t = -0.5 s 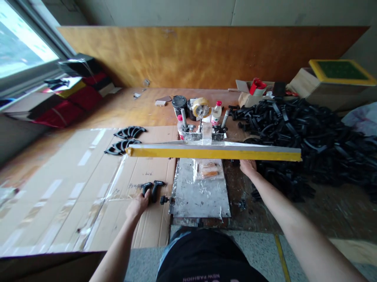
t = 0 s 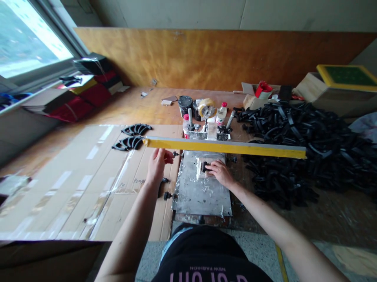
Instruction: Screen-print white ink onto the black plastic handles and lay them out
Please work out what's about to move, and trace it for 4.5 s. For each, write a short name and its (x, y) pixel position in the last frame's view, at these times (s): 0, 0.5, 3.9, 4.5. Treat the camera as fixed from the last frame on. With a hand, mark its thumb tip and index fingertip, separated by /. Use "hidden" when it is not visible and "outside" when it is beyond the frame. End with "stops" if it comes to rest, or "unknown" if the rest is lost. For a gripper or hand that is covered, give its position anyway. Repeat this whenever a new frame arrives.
screen-printing frame with green mesh: (218, 146) (212, 179) (210, 180) (209, 182)
small wooden squeegee: (212, 132) (212, 132) (212, 132) (203, 168)
black plastic handle: (208, 167) hidden (144, 191) (144, 191)
left hand: (165, 147)/(170, 151) (171, 165)/(179, 165) (174, 169)/(180, 168) (182, 180)/(181, 175)

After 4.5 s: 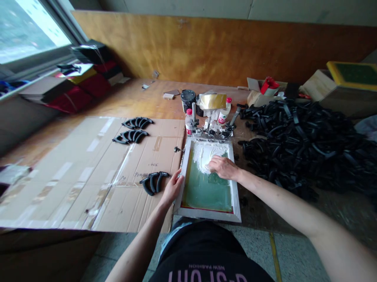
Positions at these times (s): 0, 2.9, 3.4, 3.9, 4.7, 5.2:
screen-printing frame with green mesh: (209, 179) (213, 180) (216, 159) (211, 174) (207, 177) (208, 179)
small wooden squeegee: (209, 165) (212, 134) (212, 134) (212, 134) (208, 166) (207, 157)
left hand: (184, 176)/(182, 170) (173, 166)/(182, 168) (171, 143)/(179, 143) (173, 159)/(180, 161) (184, 176)/(182, 170) (183, 176)/(182, 170)
right hand: (214, 166)/(212, 168) (237, 153)/(235, 154) (203, 177)/(201, 169) (243, 149)/(244, 139) (213, 168)/(210, 171) (208, 162)/(205, 158)

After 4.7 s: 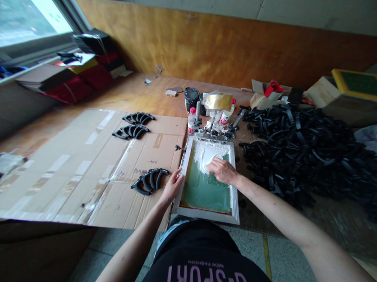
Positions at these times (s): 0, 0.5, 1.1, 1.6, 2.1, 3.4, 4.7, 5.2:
screen-printing frame with green mesh: (209, 178) (210, 179) (231, 145) (231, 145) (231, 145) (228, 143) (220, 165) (226, 151)
small wooden squeegee: (210, 167) (210, 158) (216, 129) stops
black plastic handle: hidden hidden (211, 163) (131, 194) hidden (133, 191) stops
left hand: (184, 175)/(182, 169) (184, 175)/(182, 169) (182, 144)/(189, 144) (144, 194)/(151, 196) unknown
right hand: (214, 169)/(211, 171) (209, 162)/(206, 158) (218, 166)/(217, 162) (262, 165)/(259, 161) unknown

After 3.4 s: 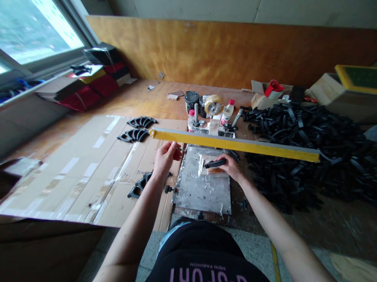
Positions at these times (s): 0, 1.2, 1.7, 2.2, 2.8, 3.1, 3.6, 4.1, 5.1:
screen-printing frame with green mesh: (224, 143) (218, 165) (224, 152) (216, 171) (209, 179) (210, 179) (213, 180) (226, 135) (226, 135)
small wooden squeegee: (214, 128) (214, 128) (214, 128) (214, 128) (209, 161) (208, 161) (213, 128) stops
black plastic handle: (155, 179) (155, 179) (155, 179) (155, 179) (155, 179) (155, 179) (155, 179) (155, 179) (146, 174)
black plastic handle: (216, 163) hidden (209, 166) hidden hidden hidden hidden (210, 166) (105, 199)
left hand: (176, 142)/(179, 149) (173, 143)/(182, 147) (177, 139)/(183, 140) (175, 152)/(182, 155) (184, 173)/(183, 167) (185, 173)/(183, 167) (176, 160)/(183, 160) (178, 150)/(187, 151) (131, 196)/(138, 200)

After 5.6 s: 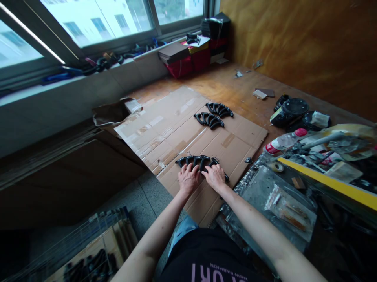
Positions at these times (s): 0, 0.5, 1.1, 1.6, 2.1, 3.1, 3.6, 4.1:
screen-printing frame with green mesh: (336, 180) (336, 180) (336, 180) (336, 180) (336, 180) (336, 207) (269, 216) (272, 220)
small wooden squeegee: (342, 172) (342, 172) (342, 172) (342, 172) (342, 172) (342, 172) (323, 191) (311, 221)
black plastic handle: (223, 172) (225, 176) (219, 179) stops
black plastic handle: (211, 163) (209, 161) (207, 153) (211, 137) (212, 140) stops
black plastic handle: (203, 162) (202, 159) (201, 150) (206, 133) (208, 137) stops
black plastic handle: (196, 161) (196, 157) (195, 146) (202, 130) (204, 135) stops
black plastic handle: (189, 161) (189, 156) (190, 145) (198, 128) (199, 133) stops
black plastic handle: (181, 163) (182, 157) (184, 144) (194, 127) (195, 133) stops
left hand: (199, 172)/(198, 167) (201, 167)/(199, 163) (204, 159)/(199, 153) (204, 144)/(199, 134) (203, 179)/(197, 169) (325, 176)/(316, 178) (257, 200)/(251, 183) (256, 199)/(250, 186)
right hand: (203, 172)/(206, 168) (203, 169)/(204, 166) (233, 180)/(229, 176) (322, 220)/(316, 213) unknown

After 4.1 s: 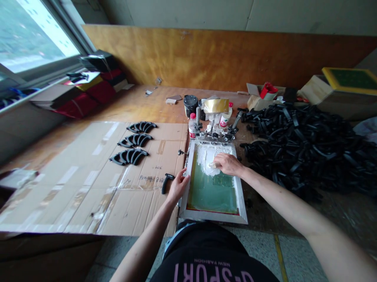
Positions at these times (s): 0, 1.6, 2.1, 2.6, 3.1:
screen-printing frame with green mesh: (213, 181) (226, 143) (226, 143) (221, 174) (213, 181)
small wooden squeegee: (214, 164) (220, 131) (220, 131) (220, 131) (213, 157)
right hand: (218, 167)/(216, 170) (275, 170)/(266, 165) (220, 167)/(217, 163) (237, 156)/(233, 156) (216, 160)/(214, 159)

